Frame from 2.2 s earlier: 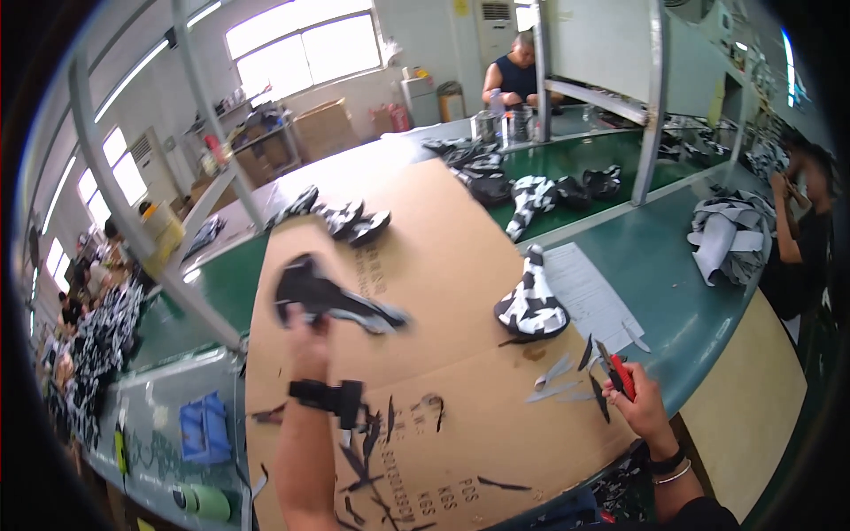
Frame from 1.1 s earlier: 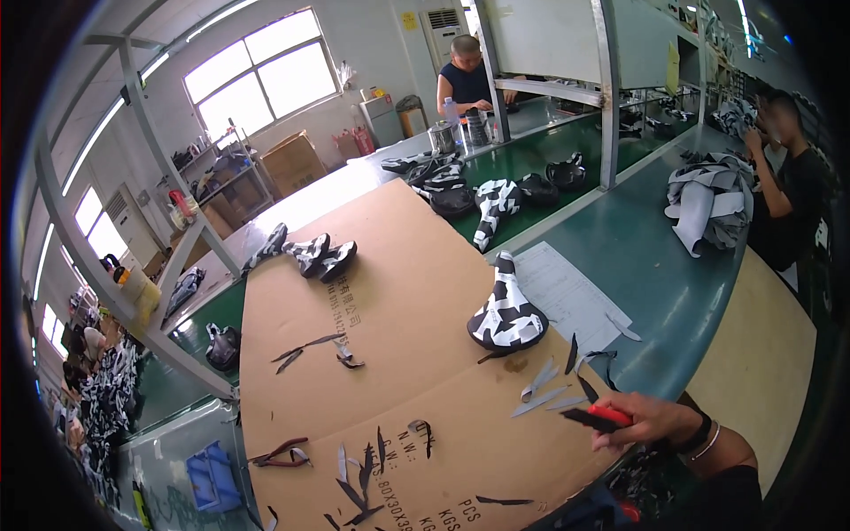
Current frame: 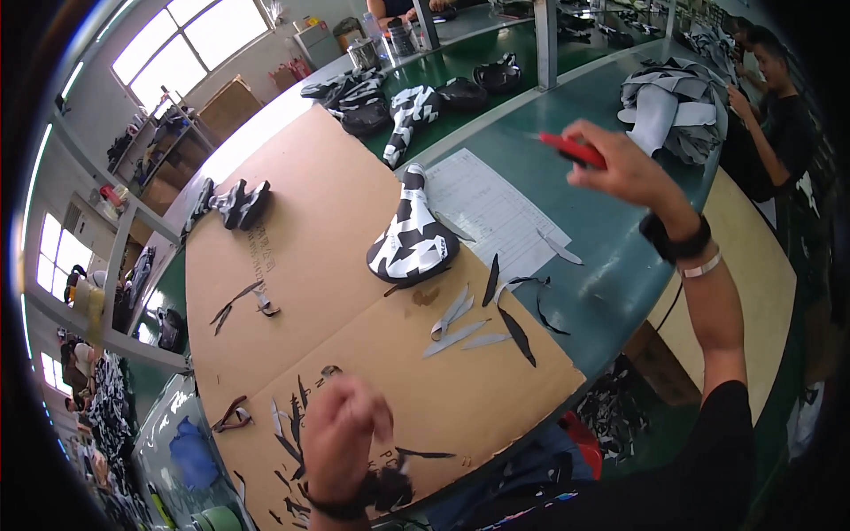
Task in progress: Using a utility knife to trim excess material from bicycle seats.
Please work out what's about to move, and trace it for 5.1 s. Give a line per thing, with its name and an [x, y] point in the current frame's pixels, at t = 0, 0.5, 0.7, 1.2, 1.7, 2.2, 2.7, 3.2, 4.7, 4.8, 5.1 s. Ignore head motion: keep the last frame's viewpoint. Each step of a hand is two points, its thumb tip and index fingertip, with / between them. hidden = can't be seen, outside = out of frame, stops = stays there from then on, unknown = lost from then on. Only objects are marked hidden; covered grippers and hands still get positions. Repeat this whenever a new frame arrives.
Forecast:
red utility knife: [571, 150] [396, 93] [343, 117] [341, 110] [324, 361] [447, 408] [455, 428] [469, 438] [468, 414] [466, 414] [474, 425]
black and white bicycle seat: [364, 117] [364, 117] [364, 117] [339, 119] [304, 304] [375, 463] [382, 465] [379, 463] [406, 446] [406, 446] [398, 445]
left hand: [365, 400]/[372, 401] [351, 313]/[355, 315] [352, 323]/[358, 321] [363, 312]/[368, 313] [283, 364]/[317, 331] [351, 474]/[324, 462] [422, 469]/[377, 430] [422, 464]/[381, 430] [417, 435]/[411, 423] [418, 436]/[410, 423] [412, 435]/[402, 427]
right hand: [572, 177]/[568, 140] [409, 106]/[409, 98] [360, 118]/[354, 112] [348, 134]/[349, 117] [361, 355]/[336, 334] [440, 441]/[433, 408] [483, 442]/[430, 425] [492, 455]/[440, 442] [496, 425]/[455, 396] [497, 426]/[453, 400] [507, 442]/[464, 413]

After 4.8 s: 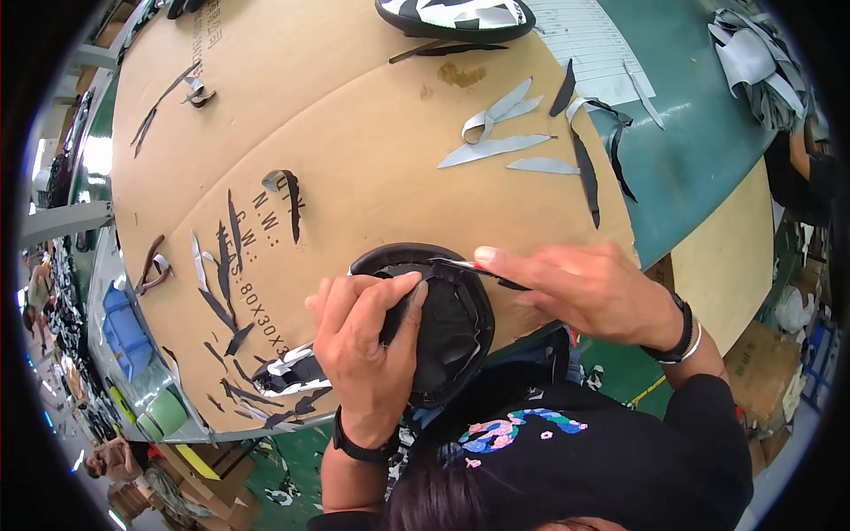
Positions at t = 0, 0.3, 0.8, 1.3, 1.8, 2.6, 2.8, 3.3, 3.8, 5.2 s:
red utility knife: [499, 273] [504, 291] [509, 298] [478, 338] [434, 297] [618, 64] [573, 9] outside outside [477, 230]
black and white bicycle seat: [414, 325] [408, 327] [376, 304] [372, 353] [414, 408] hidden [67, 179] stops
black and white bicycle seat: outside outside outside outside outside outside outside outside outside [341, 373]
left hand: [418, 296]/[414, 276] [412, 296]/[402, 282] [306, 289]/[280, 242] [361, 359]/[329, 330] [412, 389]/[364, 390] [104, 137]/[121, 115] [201, 123]/[219, 112] [316, 144]/[330, 145] [330, 151]/[342, 151] [325, 313]/[320, 274]
right hand: [533, 299]/[491, 249] [540, 326]/[499, 272] [527, 327]/[507, 266] [494, 371]/[482, 310] [460, 332]/[455, 268] [613, 100]/[613, 53] [573, 39]/[565, 2] outside outside [468, 273]/[460, 216]

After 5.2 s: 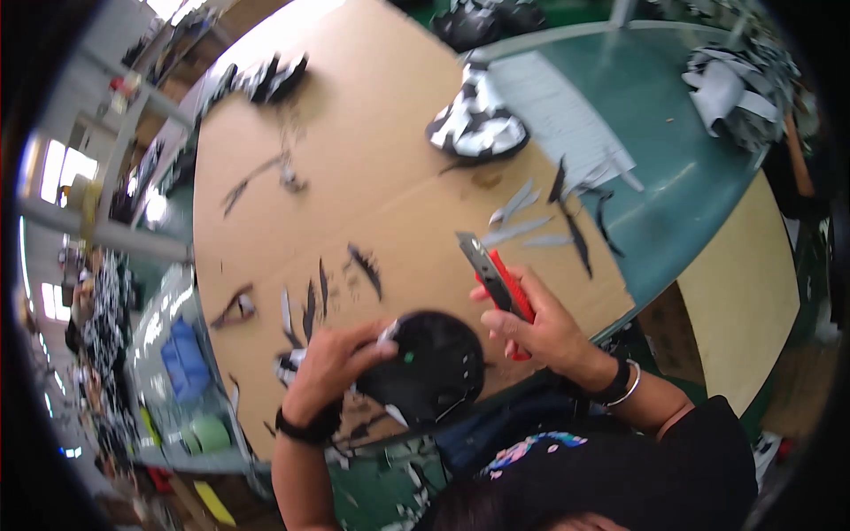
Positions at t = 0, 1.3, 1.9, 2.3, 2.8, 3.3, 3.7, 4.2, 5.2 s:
red utility knife: [498, 285] [523, 366] [514, 261] [504, 323] [515, 367] [483, 360] [509, 403] [481, 362] [572, 211]
black and white bicycle seat: [405, 368] [413, 389] [420, 385] [419, 371] [409, 372] [399, 381] [420, 410] [447, 432] [163, 191]
left hand: [391, 346]/[389, 321] [446, 381]/[409, 345] [428, 362]/[379, 343] [446, 348]/[437, 340] [380, 346]/[385, 353] [389, 382]/[389, 360] [418, 420]/[394, 405] [449, 436]/[420, 436] [189, 201]/[210, 183]
right hand: [491, 311]/[488, 279] [524, 395]/[507, 341] [505, 301]/[500, 251] [511, 347]/[490, 297] [527, 391]/[512, 343] [503, 382]/[477, 341] [518, 427]/[507, 380] [487, 390]/[484, 337] [561, 239]/[561, 210]

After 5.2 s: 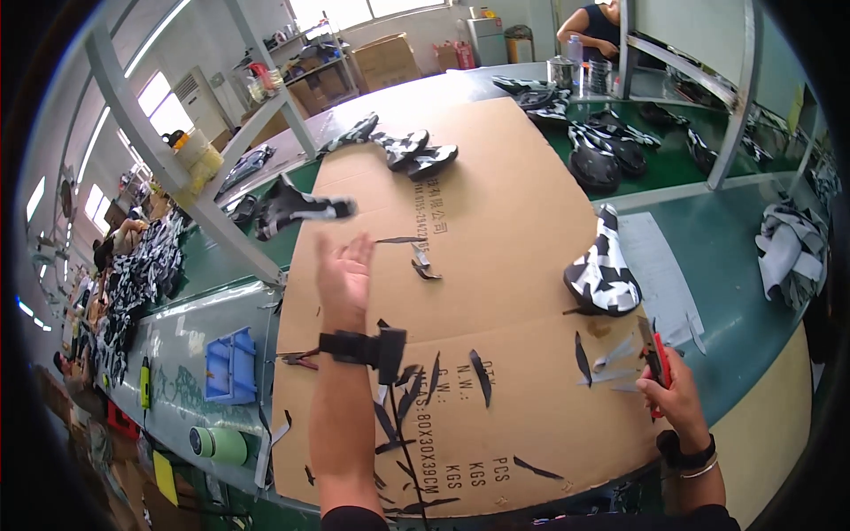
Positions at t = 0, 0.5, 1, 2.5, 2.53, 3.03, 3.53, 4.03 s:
red utility knife: [656, 361] [637, 311] [583, 392] [571, 455] [566, 457] [548, 427] [587, 397] [580, 429]
black and white bicycle seat: [295, 208] [253, 204] [253, 204] hidden hidden hidden hidden hidden
black and white bicycle seat: [603, 272] [604, 266] [552, 338] [487, 452] [488, 453] [482, 462] [493, 459] [499, 464]
left hand: [326, 236]/[351, 229] [503, 344]/[511, 348] [494, 335]/[524, 343] [526, 463]/[513, 418] [526, 462]/[513, 418] [530, 468]/[515, 434] [529, 437]/[493, 415] [538, 428]/[541, 421]
right hand: [642, 382]/[647, 359] [626, 294]/[621, 281] [583, 405]/[587, 386] [581, 473]/[561, 445] [576, 478]/[562, 447] [557, 450]/[563, 410] [587, 420]/[593, 366] [593, 448]/[579, 412]

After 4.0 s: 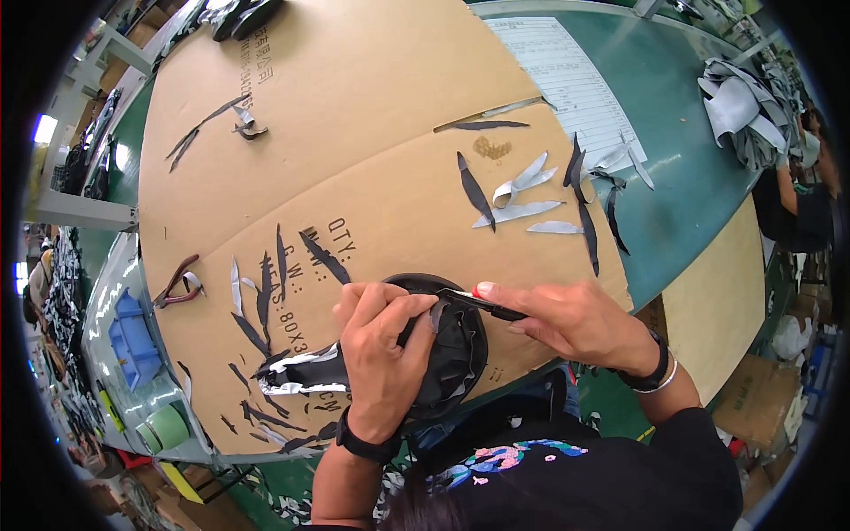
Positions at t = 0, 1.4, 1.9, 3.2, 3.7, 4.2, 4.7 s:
red utility knife: [491, 305] [504, 384] [472, 320] outside outside [518, 318] [499, 321]
black and white bicycle seat: [412, 352] [394, 353] [416, 336] [104, 154] stops
black and white bicycle seat: outside outside outside outside outside [391, 303] [377, 348]
left hand: [431, 312]/[431, 302] [396, 398]/[369, 372] [435, 417]/[399, 401] [320, 226]/[335, 226] [347, 214]/[365, 209] [367, 280]/[357, 256] [423, 354]/[333, 286]
right hand: [518, 329]/[484, 282] [506, 409]/[497, 360] [481, 353]/[481, 290] outside outside [498, 362]/[492, 307] [523, 338]/[499, 299]

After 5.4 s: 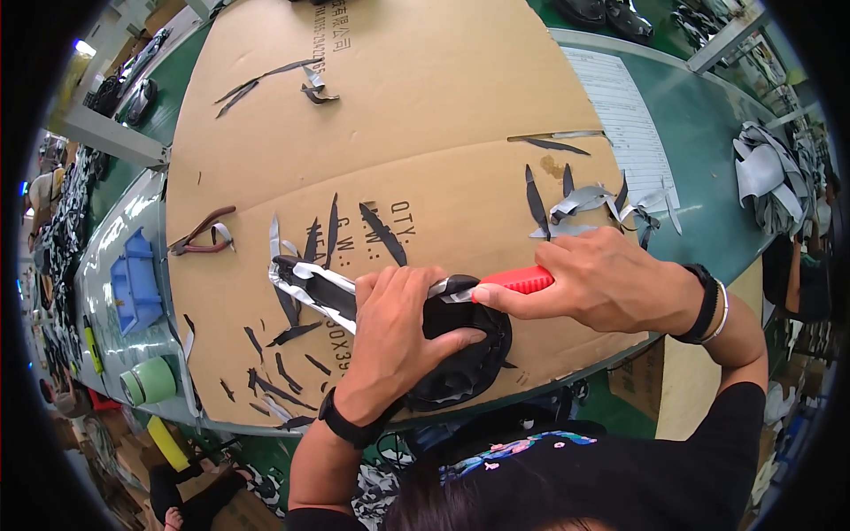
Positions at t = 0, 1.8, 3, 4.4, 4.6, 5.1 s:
red utility knife: [507, 283] [555, 293] [531, 327] [614, 243] [626, 227] [614, 34]
black and white bicycle seat: [428, 332] [453, 323] [434, 323] [369, 219] [192, 64] outside
left hand: [471, 336]/[445, 279] [469, 277]/[449, 263] [402, 311]/[393, 276] [320, 196]/[348, 194] [182, 121]/[211, 107] [366, 174]/[372, 177]
right hand: [548, 285]/[481, 297] [556, 316]/[548, 265] [541, 352]/[528, 309] [613, 270]/[617, 228] [618, 255]/[622, 220] [596, 28]/[599, 25]

